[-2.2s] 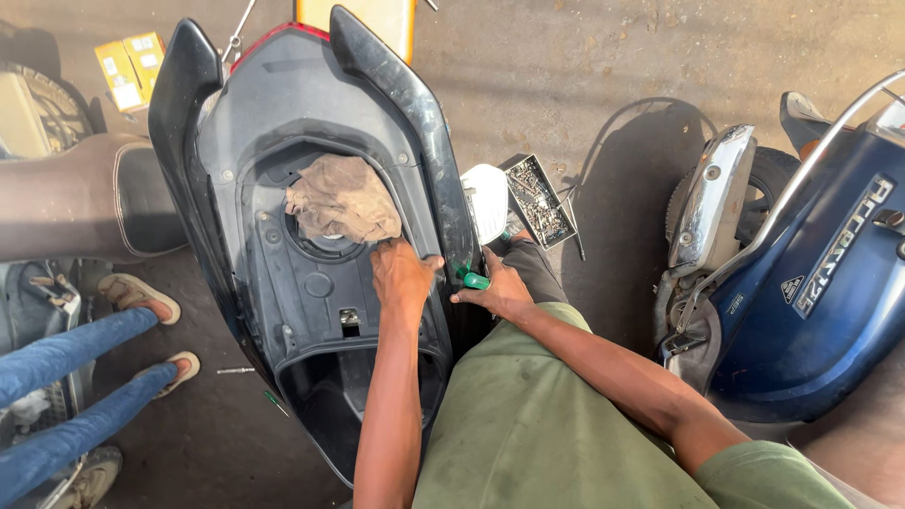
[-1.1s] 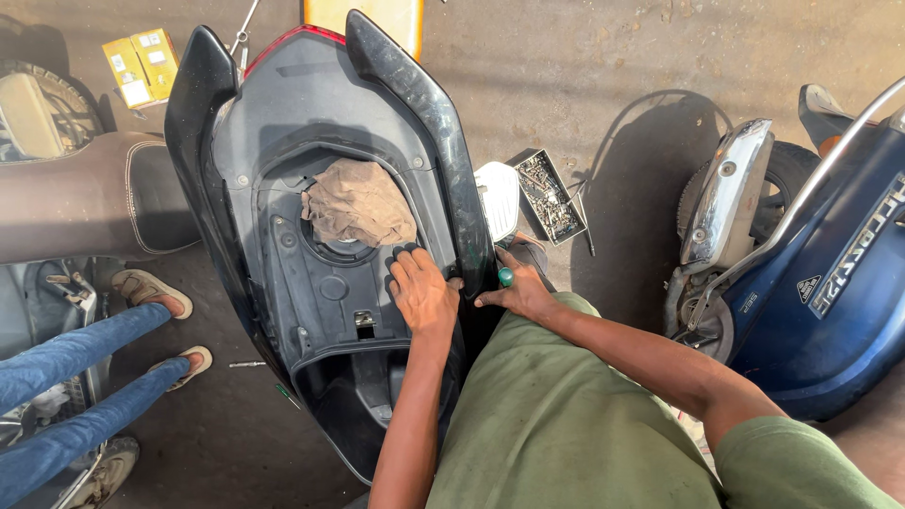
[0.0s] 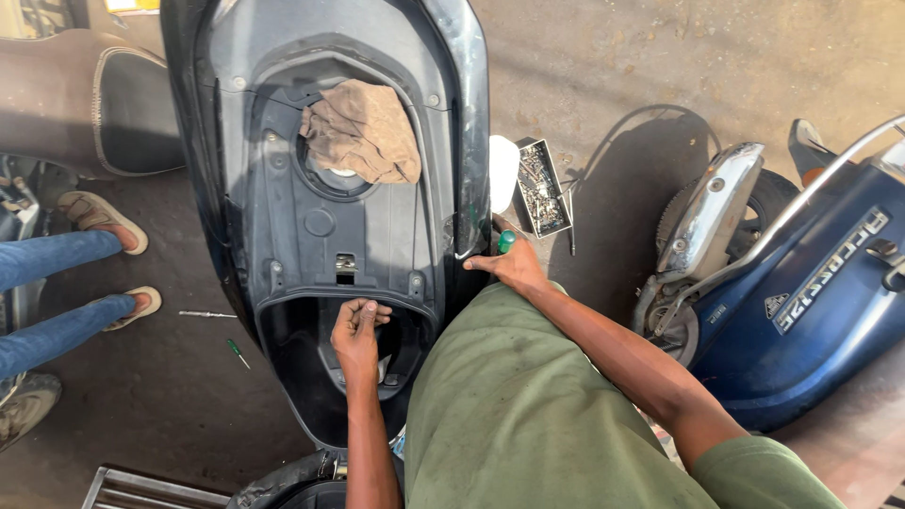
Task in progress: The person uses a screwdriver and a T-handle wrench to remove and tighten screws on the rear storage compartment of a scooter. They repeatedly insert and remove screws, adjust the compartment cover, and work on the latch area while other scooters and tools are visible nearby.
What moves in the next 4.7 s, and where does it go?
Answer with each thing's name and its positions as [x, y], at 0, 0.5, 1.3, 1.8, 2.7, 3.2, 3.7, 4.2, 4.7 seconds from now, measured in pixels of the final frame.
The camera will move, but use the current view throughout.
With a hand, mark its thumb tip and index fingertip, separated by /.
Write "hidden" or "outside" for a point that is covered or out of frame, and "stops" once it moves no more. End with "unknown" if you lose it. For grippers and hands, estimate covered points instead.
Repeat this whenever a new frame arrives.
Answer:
green-handled screwdriver with yellow shaft: [506, 243] [506, 241] [506, 237] [502, 240] [496, 251] [497, 245] [502, 296] [476, 357] [451, 414]
left hand: [372, 302]/[375, 302] [379, 302]/[379, 299] [389, 351]/[392, 349] [423, 353]/[422, 346] [451, 365]/[454, 355] [470, 385]/[472, 376] [473, 351]/[484, 344] [461, 349]/[475, 345] [442, 413]/[455, 407]
right hand: [457, 263]/[483, 204] [458, 263]/[482, 204] [455, 259]/[476, 205] [451, 262]/[478, 217] [444, 267]/[464, 227] [450, 264]/[464, 228] [468, 277]/[471, 261] [495, 377]/[461, 357] [494, 317]/[459, 270]

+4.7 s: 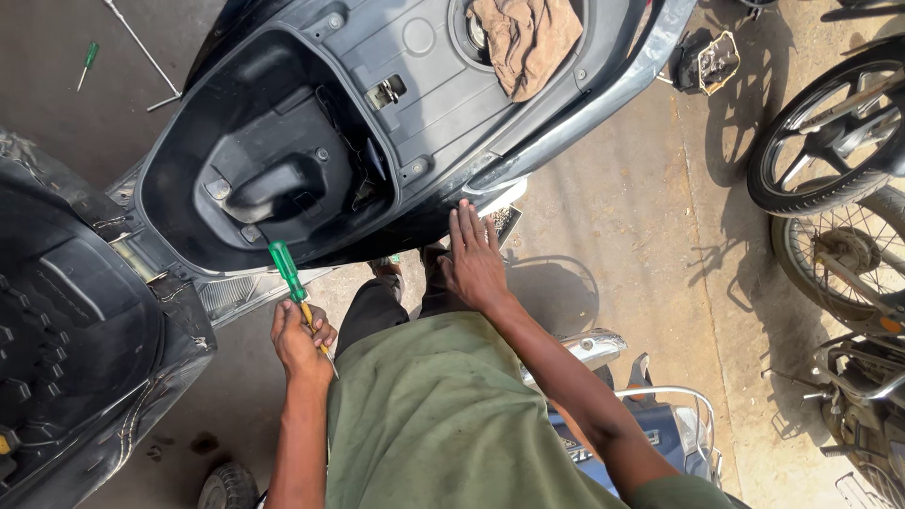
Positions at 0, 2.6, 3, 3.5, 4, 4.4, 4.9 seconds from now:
green-handled screwdriver with yellow shaft: [301, 301] [357, 289] [450, 388] [489, 320] [467, 245] stops
left hand: [284, 297]/[301, 304] [388, 298]/[390, 308] [503, 389]/[494, 382] [395, 359]/[399, 348] [367, 390]/[365, 384] [426, 402]/[427, 379] [394, 352]/[392, 314]
right hand: [427, 261]/[449, 199] outside/[847, 486] [489, 409]/[490, 389] [500, 352]/[496, 335] [442, 358]/[440, 346] [440, 382]/[431, 373] [477, 291]/[483, 286]

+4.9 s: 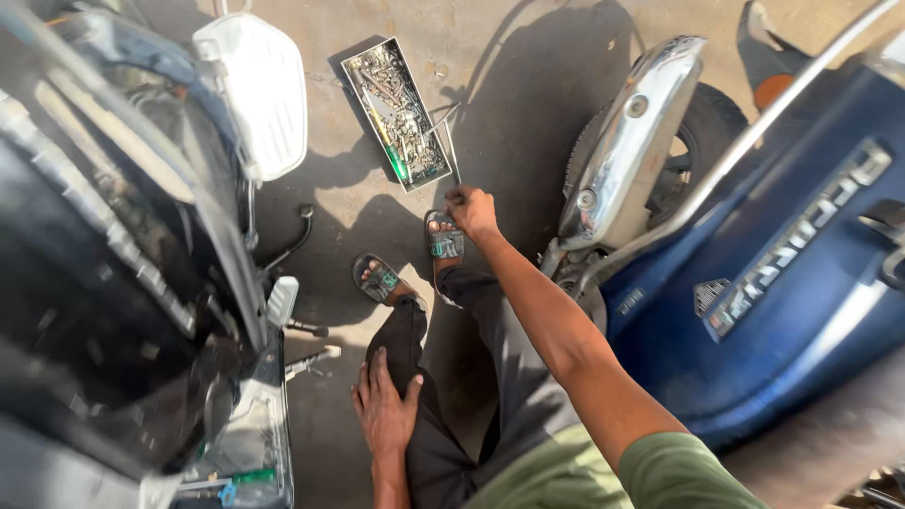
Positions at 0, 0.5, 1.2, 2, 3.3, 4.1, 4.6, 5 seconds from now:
metal T-handle wrench: [452, 153] [449, 122] [475, 174] [462, 298] outside outside outside outside
left hand: [416, 368]/[374, 338] [387, 336]/[369, 312] [393, 339]/[380, 319] [473, 342]/[482, 315] [86, 440]/[49, 406] outside outside outside
right hand: [440, 199]/[442, 184] [423, 124]/[433, 118] [482, 179]/[491, 162] [479, 370]/[499, 332] outside outside outside outside

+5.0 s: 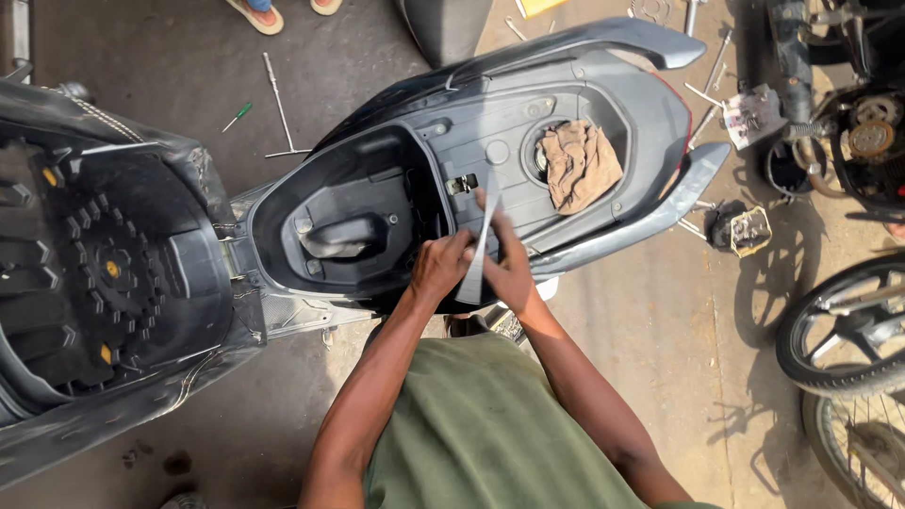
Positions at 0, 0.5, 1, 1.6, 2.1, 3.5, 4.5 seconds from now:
metal T-handle wrench: [479, 247] [493, 243] [477, 245] [476, 232] [481, 219] [493, 227] [617, 288]
right hand: [459, 254]/[473, 206] [475, 230]/[471, 215] [468, 241]/[464, 225] [471, 230]/[471, 218] [470, 223]/[476, 224] [479, 217]/[483, 216] [688, 298]/[616, 284]

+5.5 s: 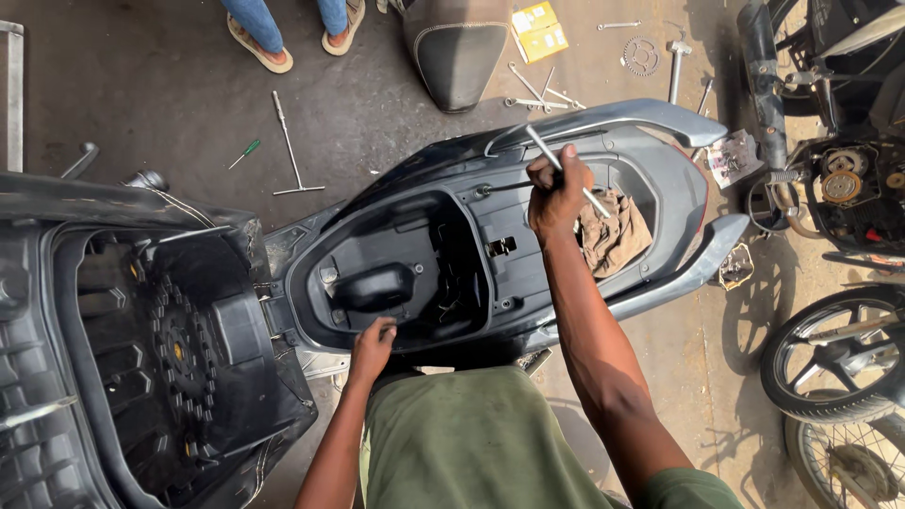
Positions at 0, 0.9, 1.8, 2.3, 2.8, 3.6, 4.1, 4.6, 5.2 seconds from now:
metal T-handle wrench: [534, 182] [517, 166] [496, 154] [501, 151] [480, 160] [473, 151] [476, 149] [459, 160] [463, 162]
left hand: [398, 321]/[397, 310] [508, 159]/[510, 121] [489, 178]/[501, 149] [490, 170]/[488, 154] [485, 170]/[475, 154] [489, 177]/[489, 156] [496, 175]/[491, 153] [493, 182]/[487, 167] [492, 183]/[487, 168]
right hand: [577, 142]/[545, 167] [517, 133]/[495, 135] [503, 138]/[481, 125] [487, 165]/[489, 129] [471, 157]/[469, 143] [471, 159]/[469, 145] [472, 158]/[477, 150] [462, 165]/[466, 152] [461, 166]/[460, 154]

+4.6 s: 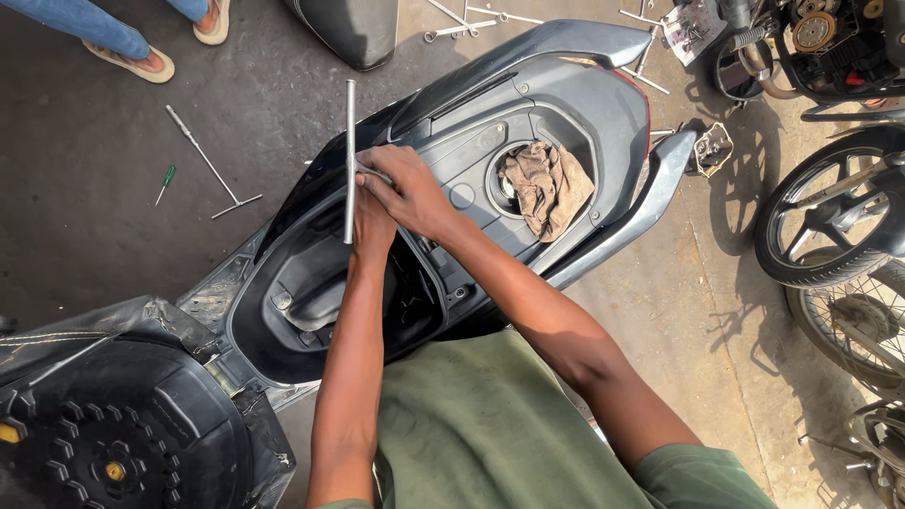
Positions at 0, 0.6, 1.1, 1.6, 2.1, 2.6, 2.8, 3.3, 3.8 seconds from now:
metal T-handle wrench: [353, 164] [358, 166] [354, 163] [432, 155] [531, 240] [560, 278] [539, 301] [488, 306] [326, 299]
left hand: [404, 172]/[393, 156] [403, 175]/[393, 159] [405, 173]/[395, 157] [390, 191]/[391, 169] [384, 190]/[403, 176] [362, 196]/[366, 191] [327, 267]/[331, 264] [407, 360]/[410, 339] [349, 354]/[357, 368]
right hand: [352, 176]/[354, 159] [352, 177]/[347, 163] [351, 178]/[350, 161] [412, 138]/[411, 153] [588, 226]/[575, 238] [605, 277]/[580, 289] [582, 290]/[558, 303] [506, 257]/[489, 264] [517, 207]/[545, 168]

